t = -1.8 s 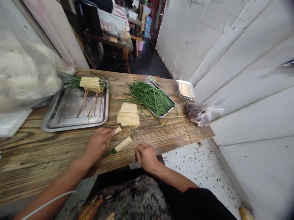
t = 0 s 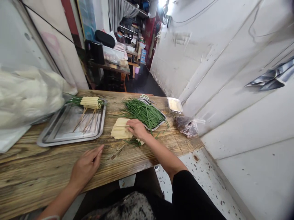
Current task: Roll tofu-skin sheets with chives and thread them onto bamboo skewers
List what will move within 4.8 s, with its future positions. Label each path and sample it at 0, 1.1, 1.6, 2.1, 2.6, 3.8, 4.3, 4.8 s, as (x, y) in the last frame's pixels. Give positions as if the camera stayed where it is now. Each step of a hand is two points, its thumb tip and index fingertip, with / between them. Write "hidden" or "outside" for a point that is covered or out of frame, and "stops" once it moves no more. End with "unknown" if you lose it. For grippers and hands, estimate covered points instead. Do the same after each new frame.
tofu-skin sheet: (122, 123) (107, 149) (106, 153) (107, 153) (107, 153) (109, 159) stops
small bunch of chives: hidden hidden hidden (153, 113) hidden (116, 129) (109, 138) (106, 141)
left hand: (101, 152)/(106, 146) (104, 160)/(110, 152) (95, 163)/(105, 154) (96, 163)/(104, 151) (97, 161)/(103, 149) (124, 126)/(123, 132) (130, 129)/(124, 134) (127, 132)/(122, 135)
right hand: (127, 129)/(126, 126) (112, 160)/(113, 158) (155, 116)/(157, 115) (157, 114)/(159, 113) unknown

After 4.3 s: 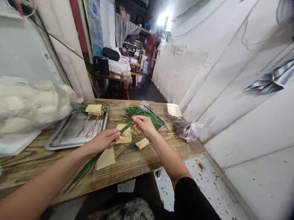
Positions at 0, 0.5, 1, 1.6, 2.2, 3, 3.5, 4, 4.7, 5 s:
small bunch of chives: (108, 142) (105, 143) (107, 147) (105, 151) (102, 154) (116, 136) (118, 143) (118, 140) (108, 133) (110, 135)
left hand: (126, 132)/(122, 138) (124, 135)/(120, 139) (126, 136)/(121, 141) (126, 137)/(119, 143) (122, 147)/(114, 148) (131, 136)/(128, 133) (133, 140)/(134, 137) (131, 134)/(132, 138) (119, 123)/(119, 129) unknown
right hand: (131, 116)/(130, 118) (133, 118)/(132, 115) (129, 121)/(131, 123) (130, 125)/(127, 118) (122, 149)/(122, 150) (121, 148)/(119, 151) (119, 155)/(121, 154) (119, 153)/(117, 153) (108, 151)/(122, 153) (123, 144)/(127, 147)

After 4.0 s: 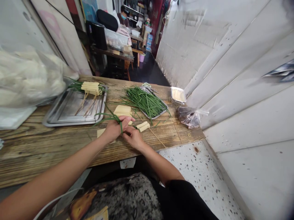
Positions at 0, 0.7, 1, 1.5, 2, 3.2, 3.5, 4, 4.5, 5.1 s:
small bunch of chives: (118, 121) (106, 113) (109, 116) (115, 122) (111, 117) (114, 126) (111, 128) (107, 122) (103, 119) (105, 137)
left hand: (132, 116)/(132, 120) (118, 103)/(118, 110) unknown
right hand: (120, 133)/(118, 133) (108, 131)/(122, 134) (123, 126)/(127, 129) (118, 126)/(123, 129) (105, 115)/(111, 125) (117, 131)/(119, 126) (115, 129)/(120, 129) (108, 126)/(110, 129) (100, 133)/(100, 129) (106, 137)/(107, 140)

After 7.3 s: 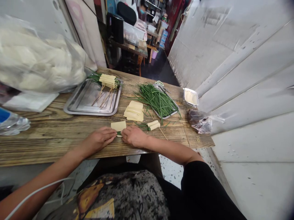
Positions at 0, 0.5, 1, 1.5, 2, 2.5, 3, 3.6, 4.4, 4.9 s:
tofu-skin sheet: (119, 127) (119, 126) (120, 124) (123, 124) stops
left hand: (115, 137)/(118, 137) (115, 136)/(118, 136) (111, 135)/(117, 132) (112, 136)/(119, 134) (115, 134)/(119, 134) (115, 134)/(117, 133) (115, 133)/(116, 134) (115, 130)/(114, 133) (112, 133)/(117, 133) (116, 133)/(115, 135)
right hand: (121, 137)/(123, 136) (121, 134)/(122, 135) (122, 132)/(121, 133) (122, 131)/(121, 132) (120, 130)/(121, 131) (119, 133)/(123, 135) (119, 130)/(124, 132) stops

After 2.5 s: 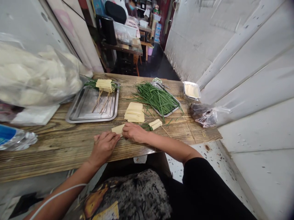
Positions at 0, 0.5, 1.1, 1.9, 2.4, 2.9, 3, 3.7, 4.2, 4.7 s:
right hand: (122, 136)/(127, 137) (122, 133)/(127, 135) (122, 134)/(123, 135) (122, 133)/(123, 135) (121, 134)/(124, 134) (121, 134)/(126, 136) (121, 133)/(126, 135) (120, 132)/(123, 134) stops

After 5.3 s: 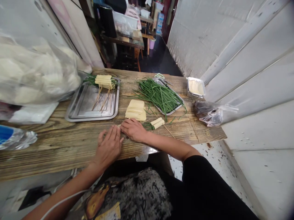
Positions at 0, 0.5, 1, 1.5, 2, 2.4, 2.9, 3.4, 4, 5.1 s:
bamboo skewer with tofu-chive rolls: (158, 124) (158, 124) (160, 124) (153, 137) (132, 141) (130, 140) (129, 139) (129, 139) (128, 137) (123, 130)
tofu-skin chive roll: (156, 121) (156, 121) (157, 122) (149, 132) (129, 137) (127, 137) (126, 136) (126, 135) (125, 134) (121, 127)
left hand: (122, 138)/(122, 126) (120, 134)/(122, 126) (119, 128)/(122, 126) (120, 127)/(122, 126) (118, 125)/(121, 124) stops
right hand: (121, 132)/(121, 130) (157, 129)/(155, 125) (170, 129)/(167, 132) (166, 143)/(162, 145) (145, 148)/(144, 148) (142, 147)/(142, 149) (142, 147)/(141, 150) (141, 147)/(140, 150) (140, 146)/(139, 149) (135, 139)/(134, 140)

